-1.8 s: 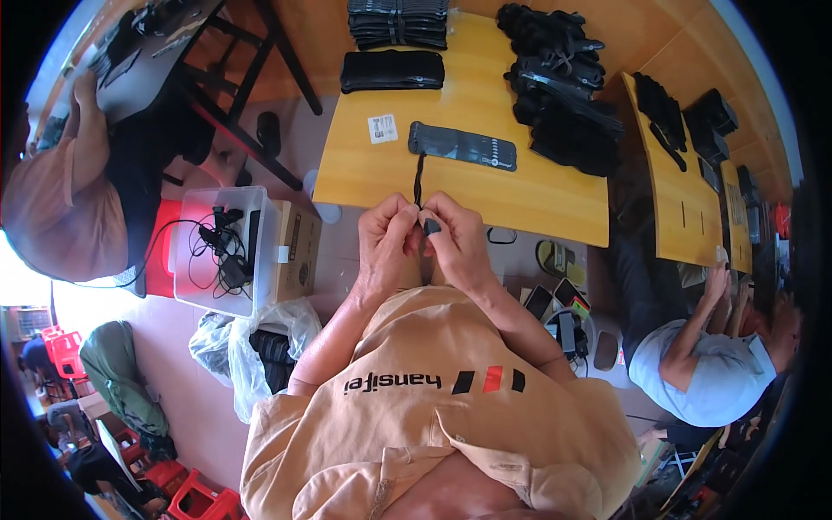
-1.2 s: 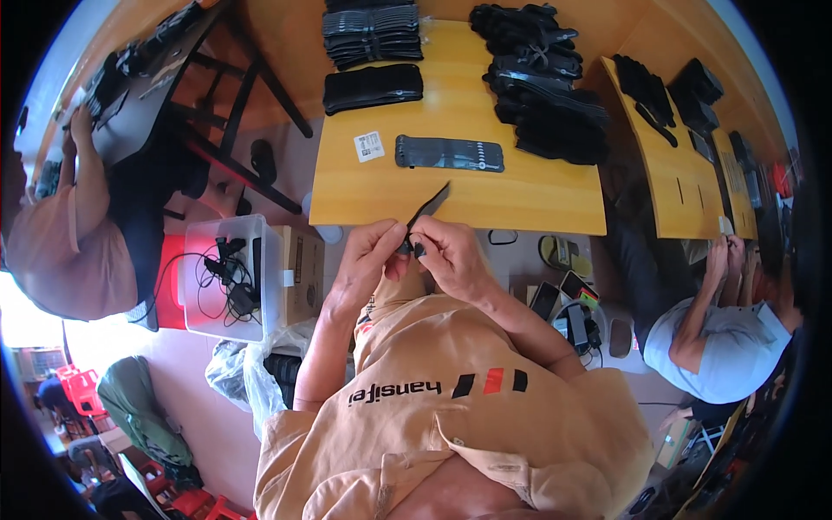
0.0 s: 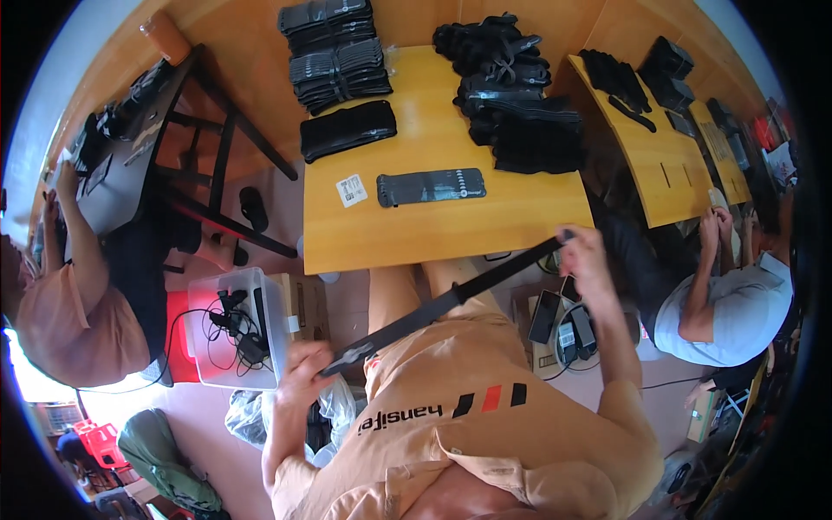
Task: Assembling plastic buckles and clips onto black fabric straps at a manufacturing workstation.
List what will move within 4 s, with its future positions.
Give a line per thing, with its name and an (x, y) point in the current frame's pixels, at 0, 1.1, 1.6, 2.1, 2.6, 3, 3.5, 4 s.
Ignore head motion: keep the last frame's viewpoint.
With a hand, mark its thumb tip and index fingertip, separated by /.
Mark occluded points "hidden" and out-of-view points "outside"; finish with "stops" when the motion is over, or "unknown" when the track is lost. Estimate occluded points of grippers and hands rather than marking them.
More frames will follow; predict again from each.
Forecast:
black fabric strap with white logo: (510, 268) (533, 260) (466, 296) (447, 269) (438, 212) (433, 207) stops
black fabric strap with white logo: (394, 331) (329, 210) stops
left hand: (325, 354)/(327, 357) (331, 252)/(328, 256) (471, 299)/(477, 292) (396, 281)/(397, 285) (388, 215)/(386, 217) (382, 210)/(379, 212) stops
right hand: (562, 235)/(555, 237) (566, 255)/(561, 253) (482, 291)/(473, 286) (503, 258)/(500, 257) (494, 206)/(493, 207) stops

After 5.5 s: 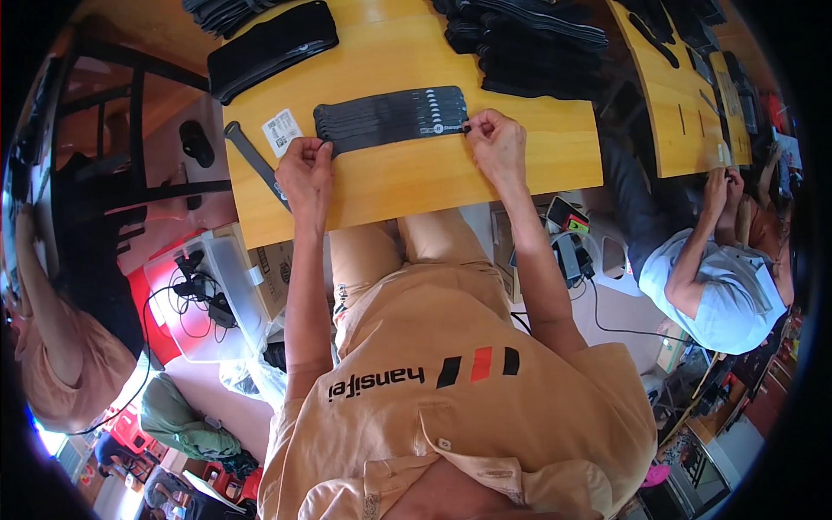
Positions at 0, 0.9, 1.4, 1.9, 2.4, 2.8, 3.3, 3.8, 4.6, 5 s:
black fabric strap with white logo: (259, 162) (259, 162) (259, 162) (259, 162) (259, 162) (259, 162) (259, 162) (258, 160) (277, 210) (290, 221)
left hand: (326, 143)/(323, 146) (328, 143)/(324, 146) (332, 146)/(322, 144) (327, 144)/(315, 148) (307, 139)/(295, 131) (398, 157)/(362, 105) (382, 149)/(346, 104) (298, 186)/(267, 182) (318, 228)/(315, 221) (330, 264)/(332, 241)
right hand: (473, 127)/(470, 128) (473, 127)/(471, 127) (471, 126)/(472, 128) (471, 128)/(471, 128) (480, 130)/(479, 124) (433, 138)/(443, 101) (422, 135)/(446, 91) (450, 159)/(446, 144) (347, 258)/(335, 254) (350, 258)/(335, 252)

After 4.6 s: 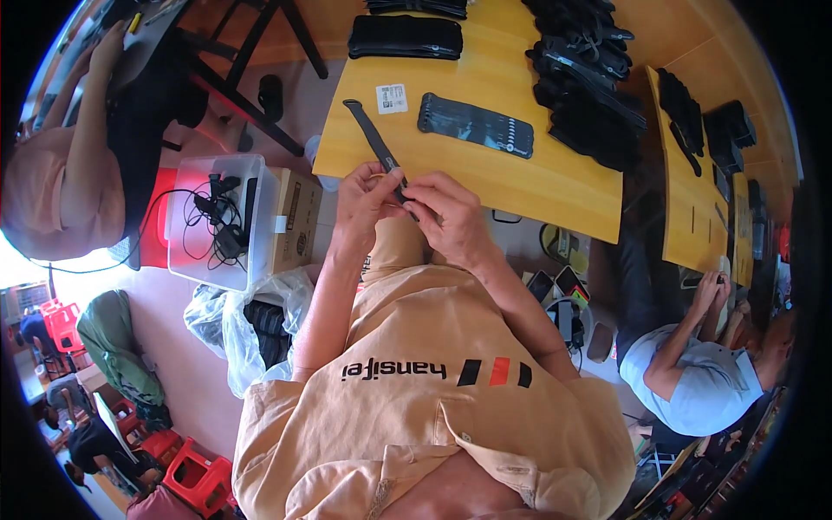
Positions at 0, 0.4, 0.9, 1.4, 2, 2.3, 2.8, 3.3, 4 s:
black fabric strap with white logo: (374, 140) (385, 150) (380, 154) (379, 155) (357, 143) (345, 146) (349, 137) (353, 143) (385, 170)
left hand: (398, 172)/(393, 170) (400, 199)/(406, 186) (395, 195)/(403, 195) (390, 193)/(404, 195) (398, 196)/(402, 204) (399, 204)/(397, 206) (408, 194)/(400, 203) (400, 197)/(390, 211) (393, 210)/(391, 236)
right hand: (413, 203)/(409, 192) (418, 202)/(411, 189) (414, 200)/(406, 187) (413, 199)/(406, 186) (415, 198)/(408, 187) (412, 206)/(410, 198) (411, 197)/(409, 188) (411, 197)/(406, 191) (400, 228)/(413, 223)

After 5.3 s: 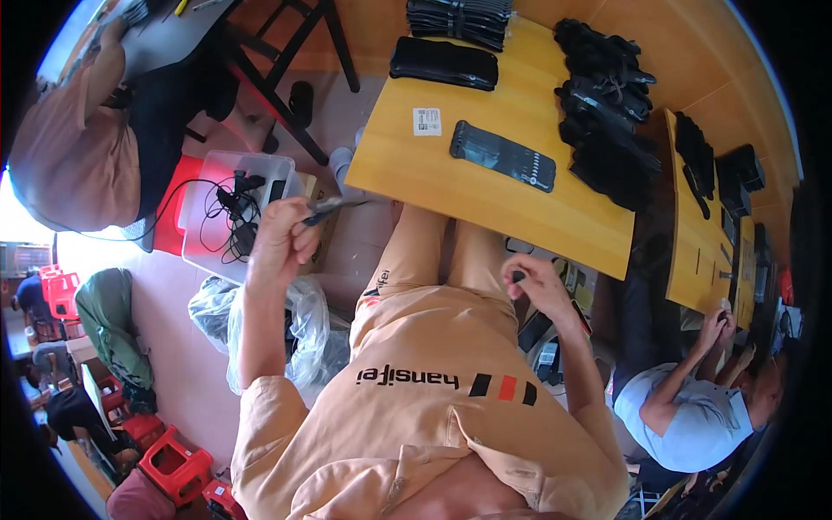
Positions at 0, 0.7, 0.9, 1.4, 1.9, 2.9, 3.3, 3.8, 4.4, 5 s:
black fabric strap with white logo: hidden hidden hidden (590, 234) (657, 247) (617, 237) (548, 270) (493, 221) (498, 177) (501, 176)
black fabric strap with white logo: (329, 207) (412, 247) (419, 251) (495, 284) (351, 209) (384, 146) stops
left hand: (304, 203)/(294, 220) (405, 234)/(404, 261) (414, 242)/(406, 267) (436, 306)/(403, 326) (337, 214)/(333, 242) (383, 184)/(400, 212) (488, 231)/(489, 204) (452, 217)/(450, 217) (445, 160)/(441, 159) (449, 160)/(443, 157)
right hand: (516, 280)/(507, 277) (420, 244)/(416, 227) (436, 236)/(429, 223) (632, 211)/(629, 203) (701, 262)/(698, 252) (678, 266)/(669, 258) (561, 273)/(554, 260) (546, 235)/(543, 228) (544, 203)/(543, 197) (545, 202)/(546, 196)

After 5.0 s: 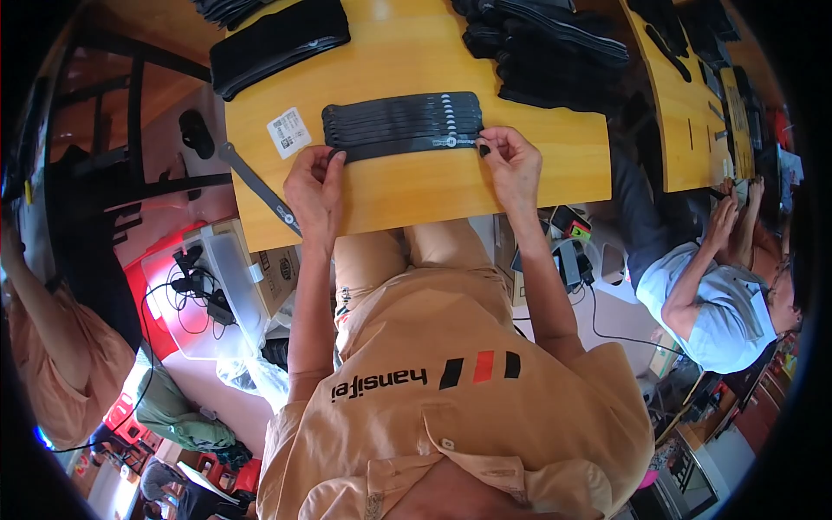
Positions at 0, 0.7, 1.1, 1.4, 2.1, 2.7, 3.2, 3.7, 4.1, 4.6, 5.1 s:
black fabric strap with white logo: (261, 190) (261, 190) (261, 190) (261, 190) (261, 190) (261, 190) (261, 190) (261, 190) (261, 190) (272, 200) (324, 231)
left hand: (339, 154)/(332, 153) (340, 153)/(332, 154) (341, 152)/(332, 153) (339, 152)/(331, 153) (338, 150)/(330, 155) (340, 148)/(328, 152) (321, 148)/(310, 148) (390, 151)/(348, 104) (265, 133)/(227, 121) (228, 156)/(225, 154) (259, 219)/(254, 203)
right hand: (482, 141)/(481, 133) (488, 146)/(487, 131) (489, 144)/(489, 131) (488, 143)/(488, 132) (486, 142)/(487, 130) (485, 140)/(487, 130) (495, 135)/(494, 127) (418, 140)/(433, 96) (451, 127)/(463, 93) (453, 143)/(450, 127) (379, 245)/(362, 236)

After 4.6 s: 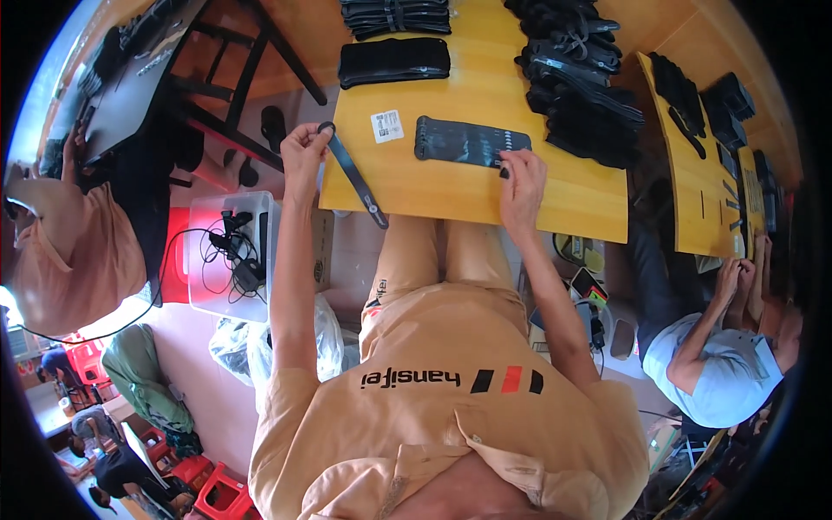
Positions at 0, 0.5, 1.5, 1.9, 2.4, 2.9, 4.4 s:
black fabric strap with white logo: (354, 174) (405, 192) (474, 170) stops
left hand: (329, 129)/(327, 128) (360, 160)/(359, 150) (413, 161)/(410, 162) stops
right hand: (508, 167)/(507, 153) (439, 222)/(427, 214) (528, 179)/(527, 180) stops

